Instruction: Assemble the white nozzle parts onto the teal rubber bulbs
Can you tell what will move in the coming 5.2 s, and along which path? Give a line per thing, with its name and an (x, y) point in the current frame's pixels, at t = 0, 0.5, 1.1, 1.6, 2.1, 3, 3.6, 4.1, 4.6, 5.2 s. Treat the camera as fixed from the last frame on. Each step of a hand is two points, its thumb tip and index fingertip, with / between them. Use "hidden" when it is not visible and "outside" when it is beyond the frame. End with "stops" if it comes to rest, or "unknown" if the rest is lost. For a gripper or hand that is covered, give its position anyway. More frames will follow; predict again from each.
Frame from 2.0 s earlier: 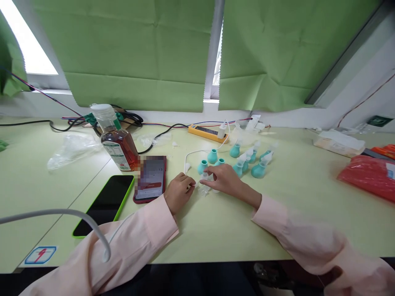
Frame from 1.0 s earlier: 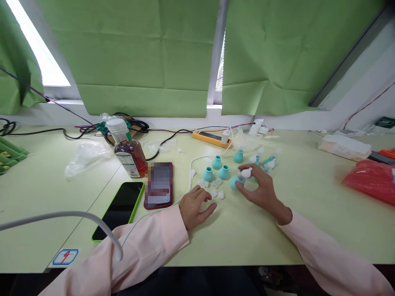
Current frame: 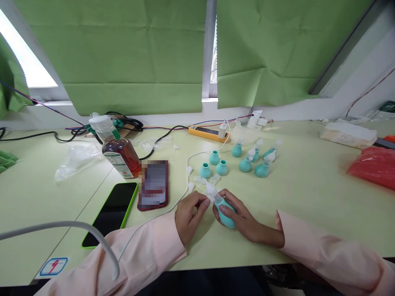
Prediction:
teal rubber bulb: (226, 215) (225, 214) (223, 217) (229, 201) (228, 208) (224, 217) (236, 178) (231, 178) stops
teal rubber bulb: (245, 165) (245, 165) (245, 165) (245, 165) (245, 165) (245, 165) (245, 165) (245, 165) (243, 159) (233, 217)
white nozzle tip: (210, 189) (208, 188) (207, 193) (213, 178) hidden hidden hidden hidden hidden hidden
white nozzle tip: (252, 153) (252, 153) (252, 153) (252, 153) (252, 153) (252, 153) (252, 153) (251, 153) (250, 152) (214, 210)
clear plastic nozzle connector: (217, 199) (215, 197) (213, 202) (220, 188) (214, 206) (210, 212) (205, 200) hidden hidden hidden
left hand: (208, 202)/(210, 207) (208, 202)/(213, 202) (206, 202)/(208, 209) (203, 199)/(204, 206) (209, 199)/(205, 212) (214, 208)/(206, 219) (208, 201)/(207, 200) (201, 200)/(208, 191) (203, 200)/(207, 193) (218, 215)/(213, 216)
right hand: (220, 205)/(218, 208) (218, 203)/(218, 205) (215, 209)/(217, 210) (222, 193)/(223, 195) (216, 213)/(214, 207) (212, 216)/(215, 218) (231, 181)/(227, 176) (238, 169)/(239, 157) (250, 159)/(255, 154) (220, 218)/(212, 208)

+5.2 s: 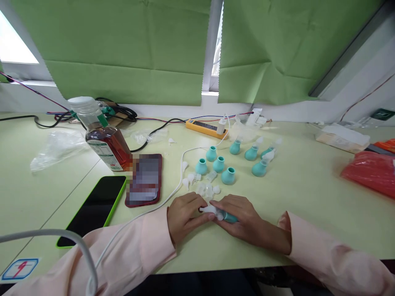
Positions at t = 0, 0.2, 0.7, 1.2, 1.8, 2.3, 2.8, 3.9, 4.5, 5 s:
teal rubber bulb: (229, 217) (229, 219) (232, 206) (221, 216) (222, 224) (223, 226) (228, 214) (225, 221) (221, 219) (236, 213)
white nozzle tip: (209, 210) (212, 214) (194, 183) hidden hidden hidden hidden hidden hidden hidden
clear plastic nozzle connector: (218, 214) (219, 217) (222, 197) (213, 203) (214, 201) (213, 204) (216, 197) (207, 219) (206, 214) (196, 198)
left hand: (214, 214)/(208, 215) (211, 204)/(204, 225) (197, 189)/(194, 170) (213, 210)/(211, 211) (206, 207)/(210, 204) (206, 210)/(208, 208) (206, 195)/(203, 200) (208, 201)/(196, 222) (214, 208)/(199, 223) (200, 190)/(193, 206)
right hand: (215, 218)/(207, 207) (214, 223)/(209, 215) (222, 205)/(209, 192) (214, 216)/(213, 200) (211, 214)/(214, 203) (211, 219)/(213, 205) (216, 206)/(216, 194) (210, 232)/(209, 223) (206, 226)/(212, 223) (226, 218)/(225, 210)

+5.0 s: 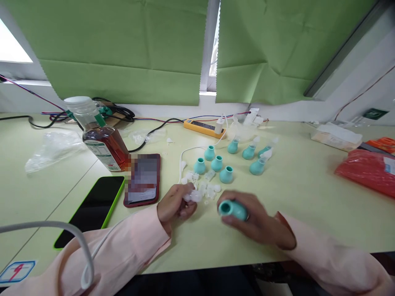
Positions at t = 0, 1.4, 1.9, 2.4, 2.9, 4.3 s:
teal rubber bulb: (233, 210) (234, 167) stops
teal rubber bulb: (257, 168) (254, 162) (220, 208) (218, 214) (225, 216) (222, 228)
white nozzle tip: (268, 154) (289, 160) (205, 213) (200, 201) (198, 197) hidden
clear plastic nozzle connector: hidden (273, 160) (253, 172) (234, 184) (215, 195) (210, 203)
left hand: (198, 189)/(191, 205) (201, 201)/(202, 196) (205, 202)/(197, 219) (199, 189)/(194, 213) (203, 201)/(202, 191) (204, 207)/(204, 214)
right hand: (224, 216)/(222, 208) (264, 159)/(268, 157) (208, 219)/(215, 214) (209, 217)/(218, 215) (219, 190)/(216, 204) (211, 196)/(208, 213)

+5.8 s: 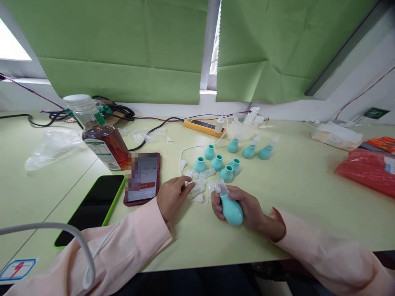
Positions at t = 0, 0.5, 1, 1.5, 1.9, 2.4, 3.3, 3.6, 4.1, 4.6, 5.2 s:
teal rubber bulb: (232, 210) (220, 217) (227, 230) (253, 157) (246, 168) stops
teal rubber bulb: (249, 152) (249, 152) (249, 152) (249, 152) (249, 152) (249, 149) (219, 221) (223, 218) (228, 226) (226, 221) (221, 218)
white nozzle tip: hidden hidden hidden hidden hidden hidden (206, 194) (207, 191) (191, 196) hidden hidden
clear plastic nozzle connector: (222, 190) (203, 212) (192, 205) hidden hidden hidden hidden hidden hidden hidden hidden
clear plastic nozzle connector: hidden hidden hidden hidden hidden hidden (212, 205) (213, 202) (210, 225) (209, 219) (210, 198)
left hand: (193, 183)/(192, 183) (213, 212)/(201, 214) (195, 187)/(189, 212) (198, 200)/(206, 194) (201, 202)/(216, 196) (213, 224)/(219, 194) (209, 208)/(206, 213) (203, 201)/(204, 204) (197, 184)/(192, 208) (199, 184)/(193, 161) (207, 203)/(208, 208)
right hand: (227, 196)/(221, 203) (204, 227)/(213, 224) (214, 243)/(217, 239) (249, 156)/(250, 154) (255, 149)/(260, 139) (253, 143)/(256, 145) (210, 215)/(215, 210) (212, 208)/(214, 207) (213, 240)/(206, 225) (211, 234)/(205, 218) (217, 199)/(210, 206)

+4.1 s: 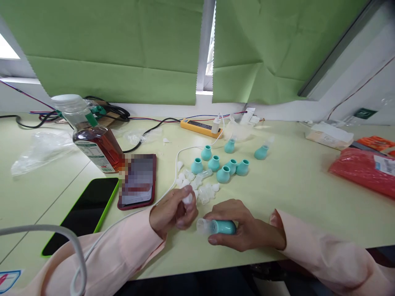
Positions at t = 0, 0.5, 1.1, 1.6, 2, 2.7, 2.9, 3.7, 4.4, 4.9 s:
teal rubber bulb: (225, 228) (222, 223) (217, 220) (215, 221) (215, 222) (215, 224) (215, 225) (216, 220) (221, 208) (218, 216)
clear plastic nozzle connector: (207, 227) (206, 221) (207, 200) (208, 199) (206, 200) (206, 202) (206, 203) (207, 200) (205, 200) (200, 216)
left hand: (193, 185)/(188, 210) (196, 185)/(189, 162) (204, 205)/(204, 210) (198, 206)/(207, 205) (197, 206)/(204, 204) (198, 208)/(200, 207) (197, 208)/(200, 206) (198, 209)/(204, 207) (187, 185)/(194, 180) (205, 200)/(195, 221)
right hand: (210, 242)/(203, 227) (208, 236)/(202, 220) (214, 200)/(207, 208) (213, 200)/(208, 208) (212, 200)/(209, 210) (209, 201)/(210, 215) (211, 204)/(210, 215) (215, 199)/(214, 212) (208, 214)/(205, 199) (206, 233)/(205, 220)

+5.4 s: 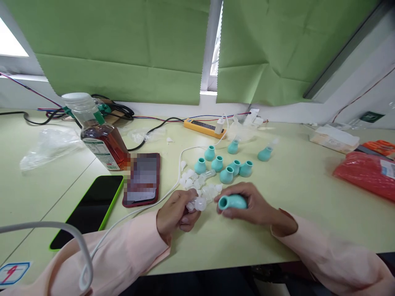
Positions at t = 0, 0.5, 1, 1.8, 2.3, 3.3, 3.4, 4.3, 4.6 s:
teal rubber bulb: (233, 202) (245, 148) (224, 160) stops
teal rubber bulb: (264, 155) (264, 155) (264, 155) (229, 217) (234, 208) (225, 222) (223, 221) (219, 222) (231, 206)
white nozzle tip: hidden hidden hidden (203, 212) (204, 193) hidden hidden hidden hidden
clear plastic nozzle connector: hidden hidden hidden (215, 213) (217, 204) (212, 200) (212, 199) (211, 201) (227, 183)
left hand: (198, 190)/(190, 209) (199, 202)/(210, 198) (201, 208)/(214, 196) (213, 217)/(197, 228) (202, 184)/(194, 204) (205, 203)/(208, 210) (202, 202)/(207, 203) (204, 209)/(209, 214) (198, 194)/(201, 198)
right hand: (224, 215)/(218, 206) (244, 150)/(245, 142) (273, 141)/(311, 122) (215, 223)/(210, 209) (217, 213)/(214, 204) (218, 199)/(216, 211) (218, 197)/(215, 210) (217, 210)/(218, 214) (232, 187)/(228, 193)

